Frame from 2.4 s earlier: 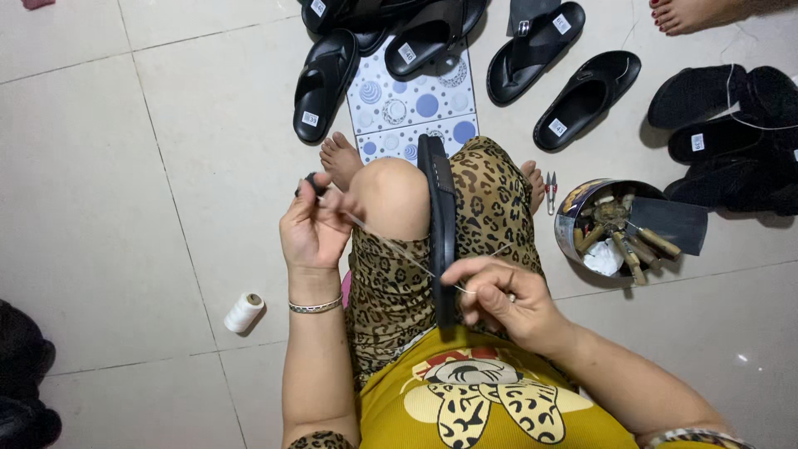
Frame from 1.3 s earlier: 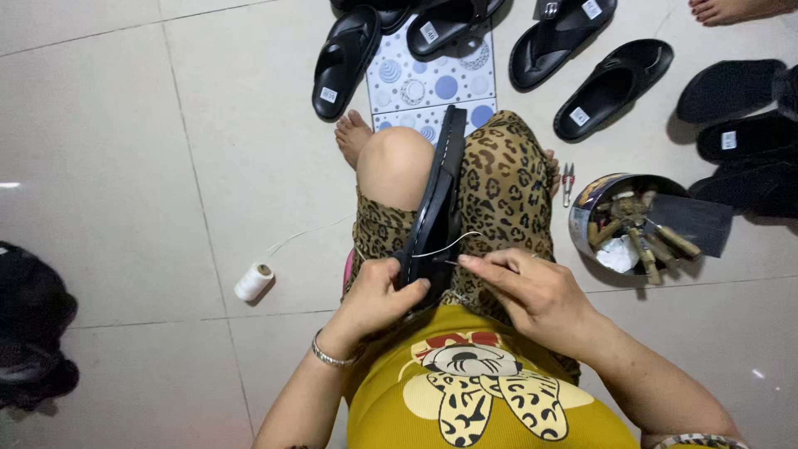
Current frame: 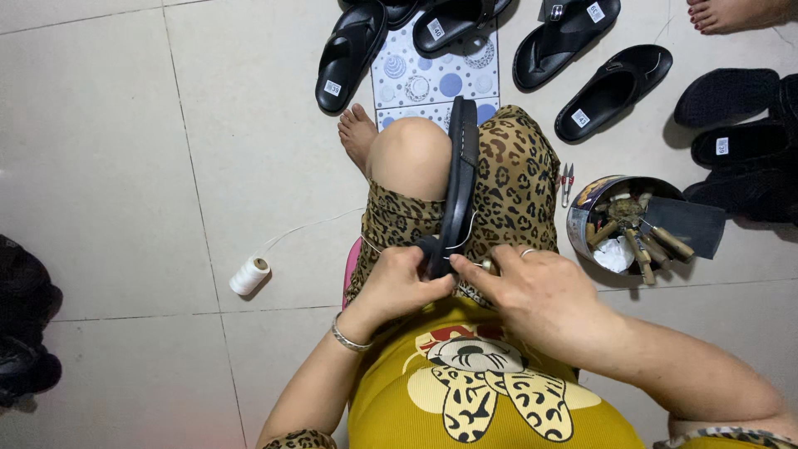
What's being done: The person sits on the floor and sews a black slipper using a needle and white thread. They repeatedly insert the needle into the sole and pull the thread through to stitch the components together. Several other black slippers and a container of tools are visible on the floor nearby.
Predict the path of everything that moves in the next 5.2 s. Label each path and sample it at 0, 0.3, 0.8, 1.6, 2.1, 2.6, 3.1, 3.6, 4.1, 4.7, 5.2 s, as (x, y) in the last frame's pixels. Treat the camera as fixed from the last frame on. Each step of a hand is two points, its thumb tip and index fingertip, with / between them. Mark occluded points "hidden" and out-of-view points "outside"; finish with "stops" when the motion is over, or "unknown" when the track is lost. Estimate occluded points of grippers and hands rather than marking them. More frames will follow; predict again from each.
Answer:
black slipper with white stitching: (458, 187) (465, 190) (465, 182) (468, 197) (469, 194) (465, 193) (470, 197) (470, 197) (470, 197) (469, 194) (458, 196)
wooden-handled stitching awl: (486, 264) (509, 265) (491, 251) (523, 252) (529, 257) (501, 256) (515, 251) (606, 248) (542, 273) (507, 254) (589, 243)
white sewing thread: (464, 237) (480, 238) (480, 240) (467, 257) (467, 287) (464, 282) (479, 255) (506, 258) (451, 253) (487, 253) (494, 249)
left hand: (455, 288)/(425, 287) (465, 294)/(446, 278) (476, 281)/(447, 269) (440, 247)/(436, 226) (487, 279)/(481, 219) (479, 277)/(469, 225) (463, 270)/(466, 274) (465, 270)/(473, 260) (400, 247)/(396, 220) (495, 283)/(463, 233) (427, 246)/(460, 245)
right hand: (495, 291)/(464, 270) (523, 295)/(488, 271) (496, 267)/(486, 259) (519, 273)/(516, 262) (532, 271)/(511, 266) (504, 267)/(500, 263) (512, 270)/(512, 260) (625, 285)/(584, 251) (511, 280)/(508, 268) (504, 246)/(502, 238) (558, 233)/(562, 208)

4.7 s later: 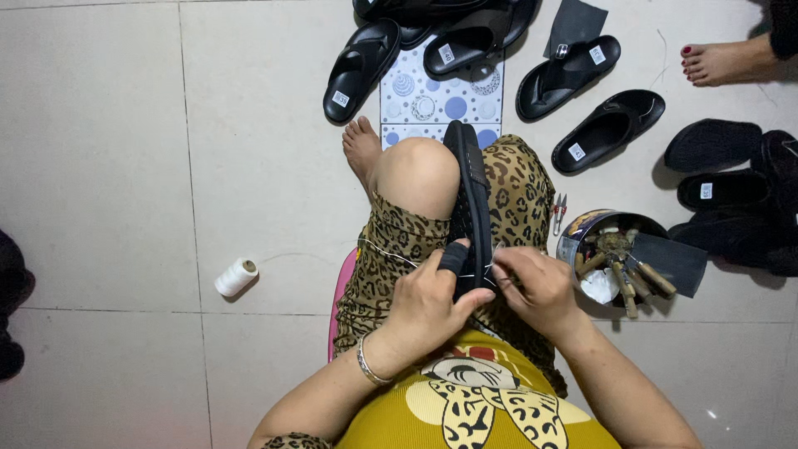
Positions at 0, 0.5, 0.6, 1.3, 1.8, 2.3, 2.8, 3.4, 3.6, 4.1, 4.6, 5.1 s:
wooden-handled stitching awl: (503, 274) (583, 270) (534, 288) (492, 268) hidden hidden hidden (519, 289) (513, 293) (537, 270) (528, 268) (522, 270)
red-handled thread snips: (559, 213) (559, 213) (559, 213) (559, 213) (559, 213) (565, 203) (608, 208) (488, 272) (480, 270) (505, 264) (498, 257) (494, 259)
white sewing thread: (484, 272) (494, 267) (460, 249) (414, 239) (403, 299) hidden hidden (454, 272) (446, 230) (442, 279) (461, 274) (463, 272)
left hand: (490, 302)/(462, 250) (429, 259)/(461, 261) (426, 217)/(455, 216) (315, 127)/(335, 130) (296, 203)/(302, 203) (339, 190)/(342, 195) (480, 275)/(460, 235) (426, 249)/(431, 263) (452, 258)/(452, 276) (425, 282)/(429, 278) (438, 278)/(430, 280) (436, 275)/(429, 283)
right hand: (500, 267)/(498, 258) (553, 258)/(559, 234) (495, 290)/(496, 263) (477, 257)/(470, 276) (581, 200)/(580, 202) (565, 217)/(572, 213) (595, 213)/(600, 200) (480, 289)/(486, 263) (474, 284)/(487, 267) (508, 269)/(500, 260) (505, 262)/(490, 256) (500, 263)/(490, 253)

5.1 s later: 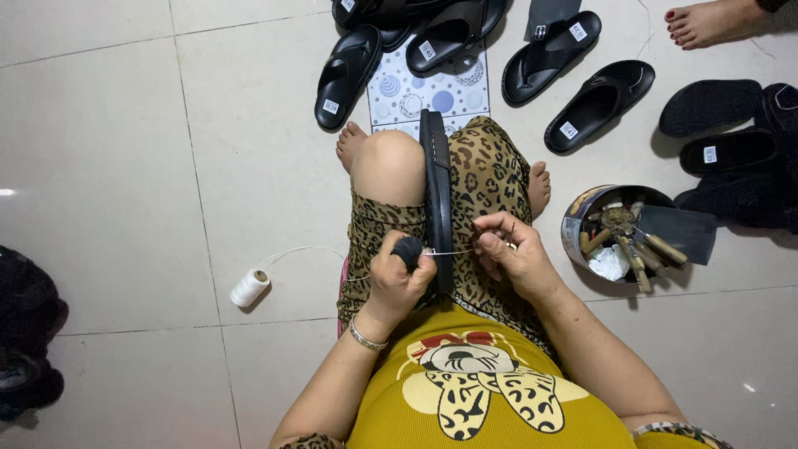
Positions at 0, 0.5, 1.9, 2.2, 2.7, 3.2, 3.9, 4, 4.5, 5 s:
black slipper with white stitching: (438, 202) (438, 202) (473, 197) (476, 196) (480, 197) (487, 186) (577, 136) (615, 96) (571, 77) (571, 77)
wooden-handled stitching awl: (510, 244) (550, 248) (515, 258) hidden hidden hidden hidden hidden (571, 230) (571, 253)
red-handled thread snips: (481, 237) (511, 235) (507, 238) (503, 243) (512, 232) (557, 223) (662, 196) (690, 156) (581, 194) hidden
white sewing thread: (451, 252) (412, 228) (395, 226) (404, 226) (399, 223) (405, 249) (371, 262) (372, 260) (365, 262) (299, 223)
left hand: (425, 257)/(419, 266) (378, 231)/(349, 201) (469, 246)/(470, 247) (486, 253)/(472, 254) (470, 239)/(471, 237) (368, 211)/(375, 203) (332, 219)/(340, 214) (333, 218)/(341, 213) (328, 217)/(336, 212) (348, 215)/(355, 212)
right hand: (486, 239)/(477, 232) (507, 252)/(515, 228) (514, 252)/(527, 244) (505, 248)/(523, 255) (520, 248)/(538, 230) (515, 243)/(533, 226) (638, 205)/(640, 197) (651, 169)/(663, 165) (572, 195)/(569, 199) (566, 226)/(569, 224)

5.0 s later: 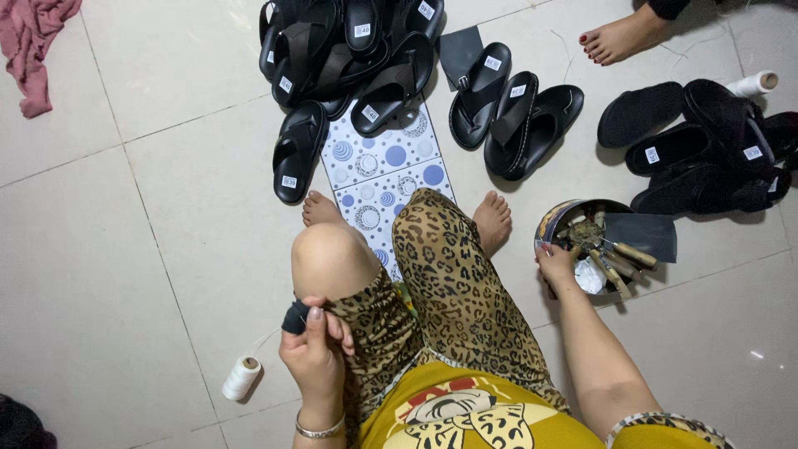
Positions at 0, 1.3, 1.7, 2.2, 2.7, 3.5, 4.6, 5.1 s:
black slipper with brown buckled strap: (394, 86) (396, 94) (439, 131) (384, 231) (388, 311) (412, 264) (426, 267) (420, 263)
wooden-handled stitching awl: (549, 277) (418, 135) (477, 175) (459, 315) (474, 312) (498, 308) (486, 327) (474, 327)
white sewing thread: (268, 337) (272, 298) (249, 284) (250, 348) (260, 375) (274, 363) (364, 317) (364, 320)
left hand: (317, 316)/(323, 309) (320, 176)/(325, 191) (316, 305)/(329, 301) (393, 312)/(397, 314) (363, 341)/(366, 351) (421, 312)/(397, 326) (447, 360)/(418, 285) (455, 355)/(423, 287)
right hand: (537, 253)/(540, 249) (398, 97)/(415, 99) (476, 132)/(473, 140) (456, 244)/(439, 260) (435, 358)/(432, 291) (501, 295)/(501, 252) (500, 344)/(463, 337) (484, 341)/(464, 339)

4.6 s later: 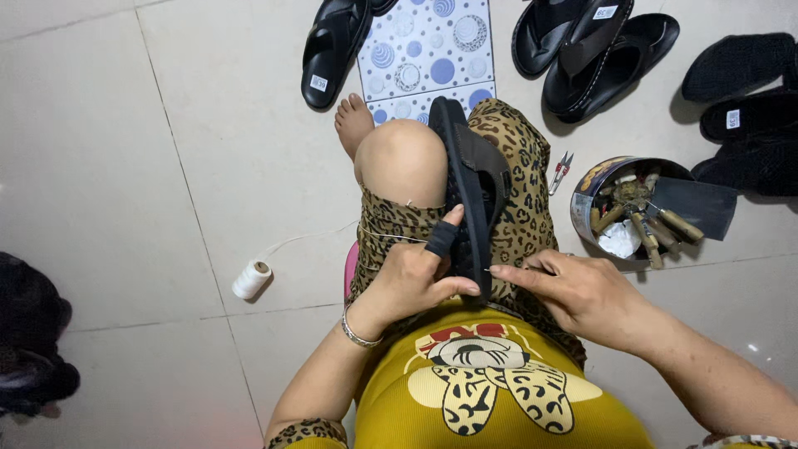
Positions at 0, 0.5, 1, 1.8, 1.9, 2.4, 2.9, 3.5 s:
wooden-handled stitching awl: (524, 271) (509, 269) (517, 276) (535, 296) (535, 296) (535, 296) (505, 276) (630, 280)
white sewing thread: (393, 237) (367, 242) (389, 280) hidden hidden (409, 261) (465, 246) (455, 288)
left hand: (475, 297)/(458, 212) (486, 294)/(465, 215) (488, 357)/(497, 319) (458, 371)/(454, 364) (445, 355)/(444, 349) (226, 322)/(228, 300) (464, 284)/(462, 260) (397, 262)/(382, 240)
right hand: (538, 290)/(498, 277) (520, 284)/(497, 279) (503, 289)/(486, 253) outside/(775, 123) outside/(764, 117) (588, 169)/(597, 128) (494, 285)/(492, 257) (585, 298)/(572, 242)

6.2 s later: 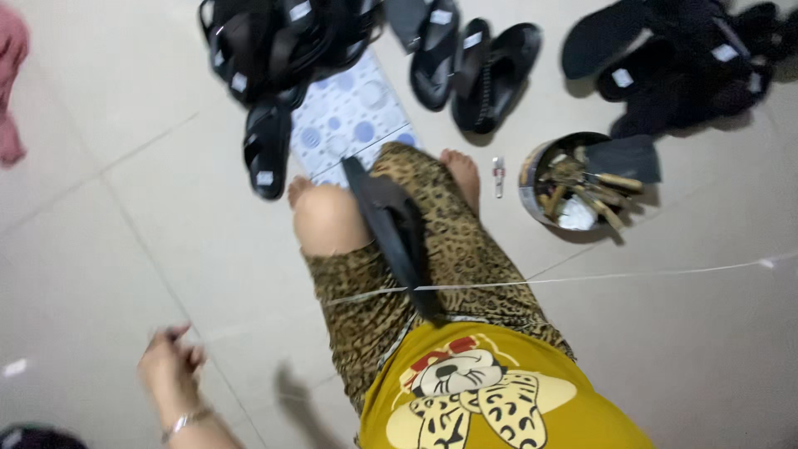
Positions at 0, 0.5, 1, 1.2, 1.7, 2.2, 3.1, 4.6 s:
wooden-handled stitching awl: hidden hidden hidden hidden (467, 270) (445, 279) (487, 265) hidden
white sewing thread: (418, 288) (363, 303) (341, 294) (341, 294) (307, 279) (321, 291) (411, 285) (374, 311)
left hand: (170, 341)/(187, 334) outside (255, 267)/(250, 229) (420, 318)/(377, 248) (433, 312)/(392, 242) (413, 302)/(401, 282) (456, 309)/(386, 255) (379, 338)/(377, 354)

